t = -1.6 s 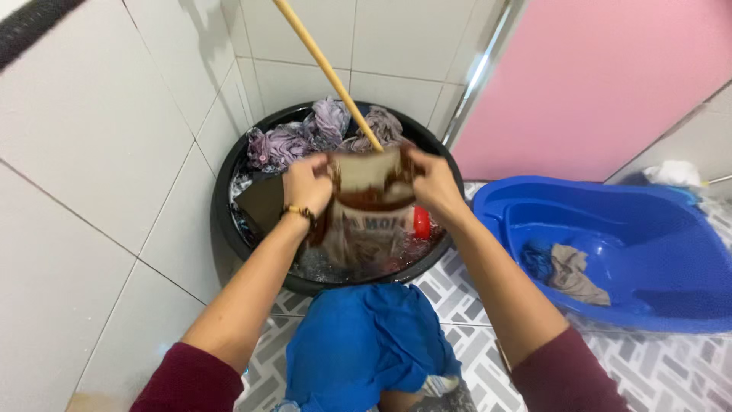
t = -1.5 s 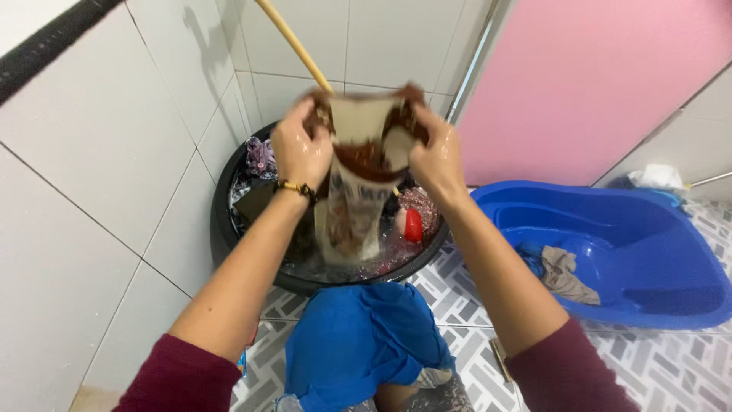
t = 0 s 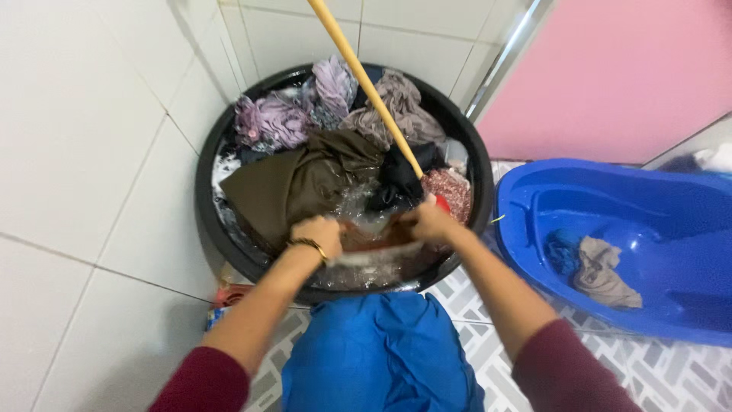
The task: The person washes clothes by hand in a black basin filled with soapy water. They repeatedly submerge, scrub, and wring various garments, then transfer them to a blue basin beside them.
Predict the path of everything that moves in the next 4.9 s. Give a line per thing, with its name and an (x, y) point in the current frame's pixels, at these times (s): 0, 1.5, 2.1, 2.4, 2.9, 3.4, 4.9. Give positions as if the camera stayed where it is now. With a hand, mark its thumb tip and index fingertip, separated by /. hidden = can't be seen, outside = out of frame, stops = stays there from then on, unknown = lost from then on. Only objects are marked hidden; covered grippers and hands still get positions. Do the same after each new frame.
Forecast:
brown and cream printed shirt: (375, 243) (346, 195) (368, 218) (374, 217) (381, 202) (369, 214) (536, 207)
left hand: (344, 249)/(345, 232) (323, 164)/(373, 178) (376, 210)/(391, 209) (394, 222)/(381, 223) (376, 188)/(405, 199) (353, 200)/(405, 226) (442, 189)/(436, 196)
right hand: (412, 232)/(399, 226) (355, 227)/(339, 200) (395, 174)/(382, 172) (364, 184)/(371, 161) (425, 127)/(392, 138) (325, 178)/(358, 182) (586, 224)/(602, 229)

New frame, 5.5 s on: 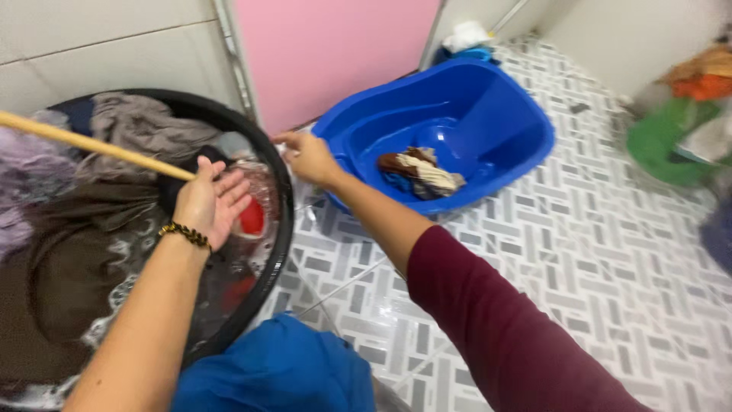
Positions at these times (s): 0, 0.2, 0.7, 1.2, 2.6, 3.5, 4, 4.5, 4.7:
gray patterned garment: (233, 144) (233, 144) (190, 190) (138, 271) (180, 273) (138, 285) (147, 277) (132, 303) (111, 329)
left hand: (201, 159)/(225, 164) (171, 195)/(201, 197) (145, 219)/(192, 221) (63, 277)/(98, 275) (146, 300)/(160, 313) (92, 313)/(87, 313) (147, 275)/(120, 263) (25, 325)/outside outside
right hand: (285, 155)/(275, 139) (230, 179)/(226, 147) (175, 207)/(183, 195) (196, 280)/(179, 230) (175, 220)/(165, 245) (171, 216)/(168, 226) (129, 250)/(87, 237) (218, 214)/(209, 204) (190, 224)/(186, 231)

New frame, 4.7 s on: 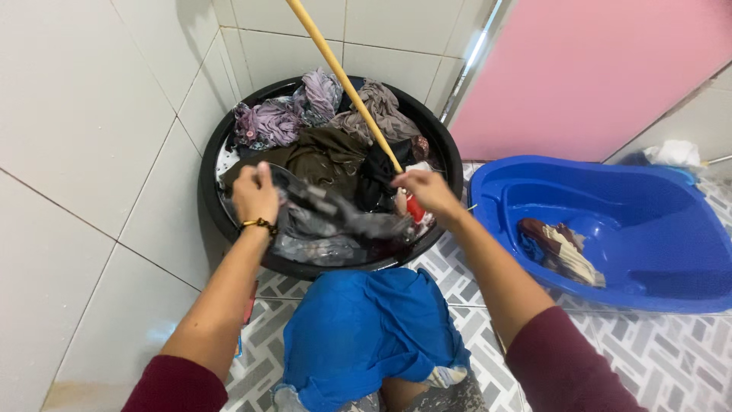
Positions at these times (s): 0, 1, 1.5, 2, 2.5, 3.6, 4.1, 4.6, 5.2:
gray patterned garment: (320, 220) (346, 199) (360, 210) (349, 251) (358, 211) (349, 198) (390, 15) (367, 131) (351, 239)
left hand: (273, 163)/(265, 173) (264, 195)/(273, 166) (326, 225)/(330, 198) (328, 249)/(321, 235) (306, 238)/(318, 193) (284, 199)/(295, 166) outside (312, 86)/(309, 29) (308, 255)/(321, 245)
right hand: (400, 184)/(390, 186) (425, 175)/(409, 159) (404, 227)/(390, 183) (394, 268)/(374, 252) (433, 236)/(393, 193) (414, 195)/(404, 173) outside (426, 103)/(429, 54) (384, 248)/(380, 235)

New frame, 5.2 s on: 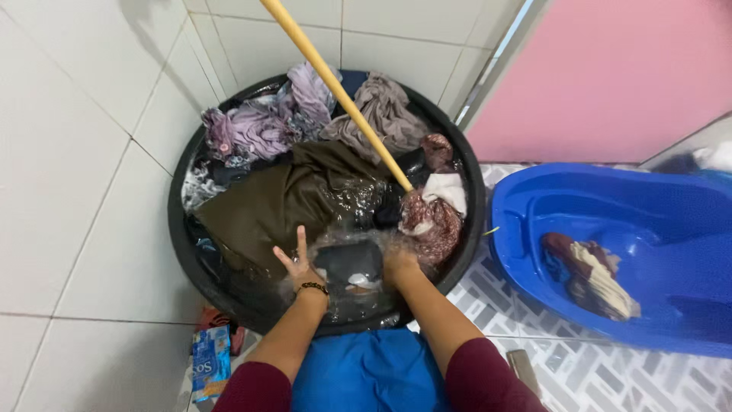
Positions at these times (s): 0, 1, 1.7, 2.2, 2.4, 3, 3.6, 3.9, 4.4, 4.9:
gray patterned garment: (349, 263) (348, 228) (334, 140) (332, 245) (331, 246) (370, 258) (350, 206) (331, 210) (341, 175) (361, 224)
left hand: (299, 283)/(314, 270) (354, 140)/(356, 131) outside (270, 228)/(254, 235) (296, 221)/(289, 229) (301, 222)/(348, 265) (300, 176)/(323, 168) (288, 169)/(302, 167) (332, 149)/(348, 154) (315, 154)/(335, 161)
right hand: (387, 275)/(382, 258) (379, 145)/(367, 117) (368, 185)/(370, 165) (344, 227)/(321, 218) (341, 266)/(328, 261) (362, 249)/(329, 236) (401, 216)/(389, 199) (374, 236)/(371, 201) (363, 216)/(368, 192) (412, 201)/(345, 201)

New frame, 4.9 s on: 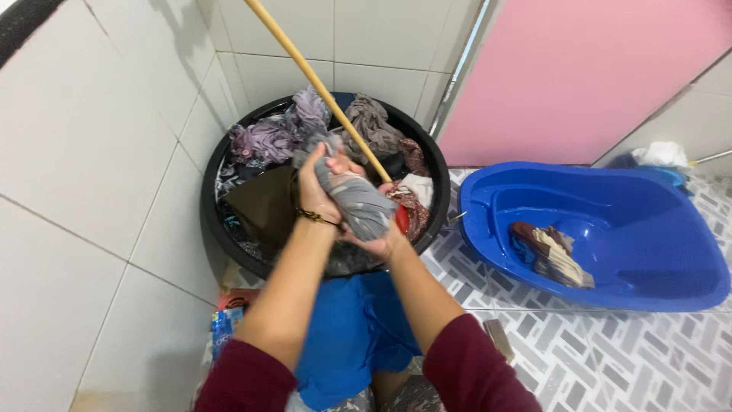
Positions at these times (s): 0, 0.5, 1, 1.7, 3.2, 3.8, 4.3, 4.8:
gray patterned garment: (355, 197) (353, 230) (373, 192) hidden (527, 213) stops
black garment: hidden hidden hidden (372, 186) (335, 228) (339, 236) (357, 202) (357, 237)
left hand: (319, 142)/(334, 148) (368, 194)/(368, 214) (378, 215)/(369, 183) (465, 174)/(446, 157) (304, 242)/(299, 250) (332, 220)/(331, 201) (323, 189)/(317, 185) (338, 235)/(346, 214)
right hand: (393, 179)/(342, 181) (345, 175)/(350, 174) (386, 179)/(382, 173) (580, 177)/(569, 173) (308, 256)/(305, 252) (332, 194)/(346, 203) (375, 143)/(384, 132) (378, 255)/(373, 213)

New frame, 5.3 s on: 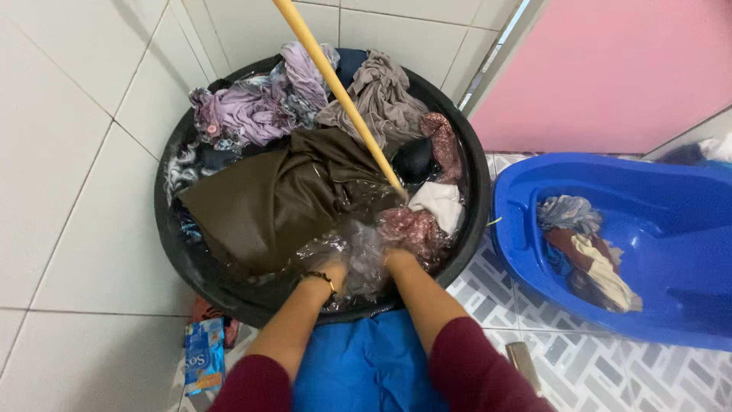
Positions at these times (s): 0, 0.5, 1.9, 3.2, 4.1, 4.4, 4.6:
black garment: (363, 261) (375, 219) (364, 218) (352, 256) (340, 194) (343, 177) (356, 229)
left hand: (340, 279)/(345, 265) (319, 232)/(329, 189) (406, 5)/outside (331, 258)/(321, 202) (332, 128)/(364, 137) (322, 141)/(334, 149) (334, 186)/(363, 207)
right hand: (381, 273)/(376, 257) (425, 230)/(411, 190) (367, 109)/outside (386, 249)/(338, 234) (376, 229)/(340, 195) (401, 184)/(369, 201) (397, 174)/(366, 167)

